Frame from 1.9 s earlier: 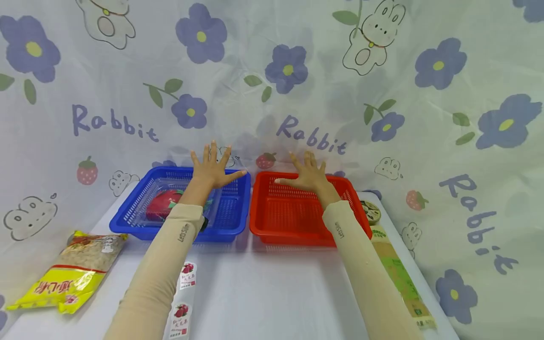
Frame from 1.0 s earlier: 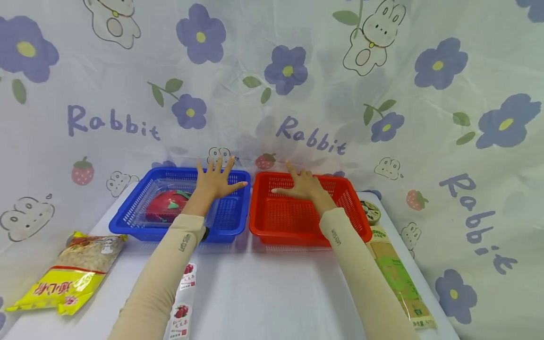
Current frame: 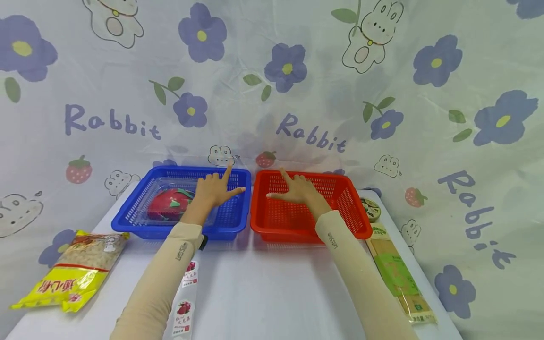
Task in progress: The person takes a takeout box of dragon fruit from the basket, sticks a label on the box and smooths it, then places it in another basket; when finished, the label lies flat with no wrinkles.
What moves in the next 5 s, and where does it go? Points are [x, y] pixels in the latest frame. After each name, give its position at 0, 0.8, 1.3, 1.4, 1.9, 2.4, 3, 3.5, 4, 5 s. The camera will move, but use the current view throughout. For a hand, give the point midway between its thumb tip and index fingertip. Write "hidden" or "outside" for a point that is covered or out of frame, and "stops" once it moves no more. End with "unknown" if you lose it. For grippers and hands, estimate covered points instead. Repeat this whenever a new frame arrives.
left hand: [230, 176] [227, 182] [225, 187] [223, 187] [220, 195] [222, 201] [219, 204] [202, 210] [186, 216] [177, 218]
right hand: [269, 182] [260, 187] [255, 193] [254, 194] [254, 198] unknown

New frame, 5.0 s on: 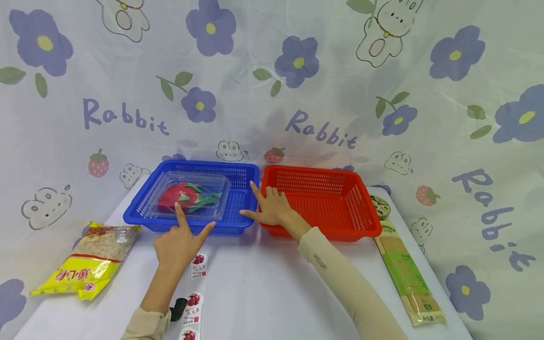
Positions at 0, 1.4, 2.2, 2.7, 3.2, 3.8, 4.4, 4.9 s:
right hand: [240, 197] [237, 198] [225, 199] [220, 201] [219, 203] [215, 203] [212, 202] [211, 202]

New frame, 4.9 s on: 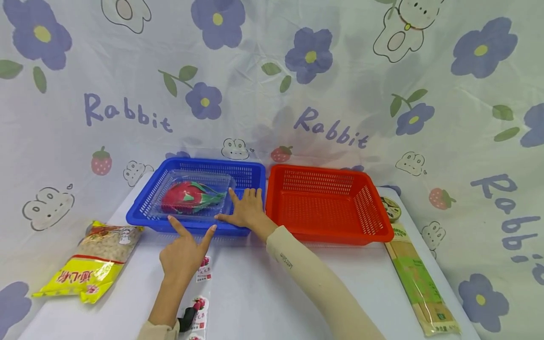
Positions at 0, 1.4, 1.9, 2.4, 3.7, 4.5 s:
right hand: [216, 203] [214, 202] [214, 202] [214, 202] [212, 193] [215, 190]

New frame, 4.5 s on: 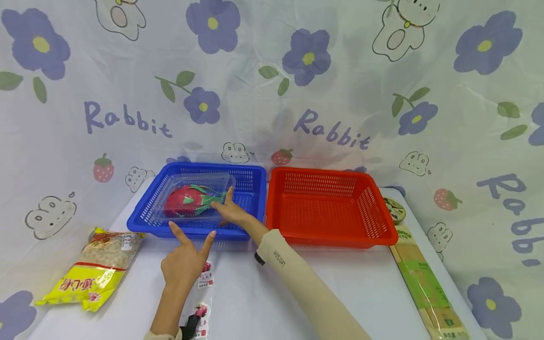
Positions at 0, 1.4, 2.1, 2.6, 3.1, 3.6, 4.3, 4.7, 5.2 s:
right hand: [215, 195] [221, 194] [224, 190] [225, 190] [226, 190] [227, 190] [228, 193] [230, 195] [232, 196]

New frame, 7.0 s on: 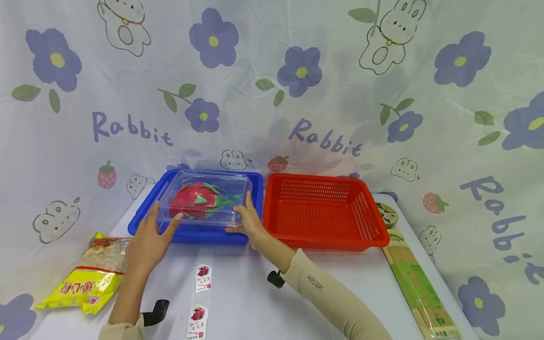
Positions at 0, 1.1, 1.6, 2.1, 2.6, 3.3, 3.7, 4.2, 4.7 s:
clear plastic box of dragon fruit: [202, 197] [205, 198] [206, 198] [208, 196] [216, 199] [220, 203] [223, 207] [228, 211] [234, 216]
left hand: [157, 212] [165, 207] [166, 207] [166, 204] [175, 207] [180, 213] [183, 218] [187, 222] [192, 227]
right hand: [236, 200] [238, 199] [239, 199] [243, 196] [251, 200] [258, 205] [260, 208] [266, 213] [271, 216]

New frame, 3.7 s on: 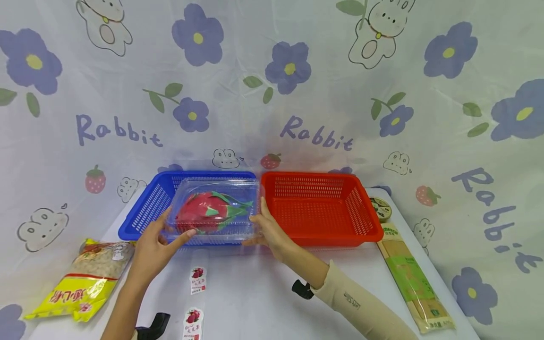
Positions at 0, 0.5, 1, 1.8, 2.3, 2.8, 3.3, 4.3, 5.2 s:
clear plastic box of dragon fruit: [212, 209] [218, 212] [224, 217] [229, 227] [231, 236] [235, 248] [243, 257] [249, 266] [253, 275]
left hand: [173, 221] [176, 225] [182, 229] [186, 240] [187, 249] [188, 263] [194, 272] [204, 283] [208, 294]
right hand: [251, 208] [256, 213] [262, 216] [268, 227] [272, 235] [279, 248] [286, 257] [289, 268] [294, 278]

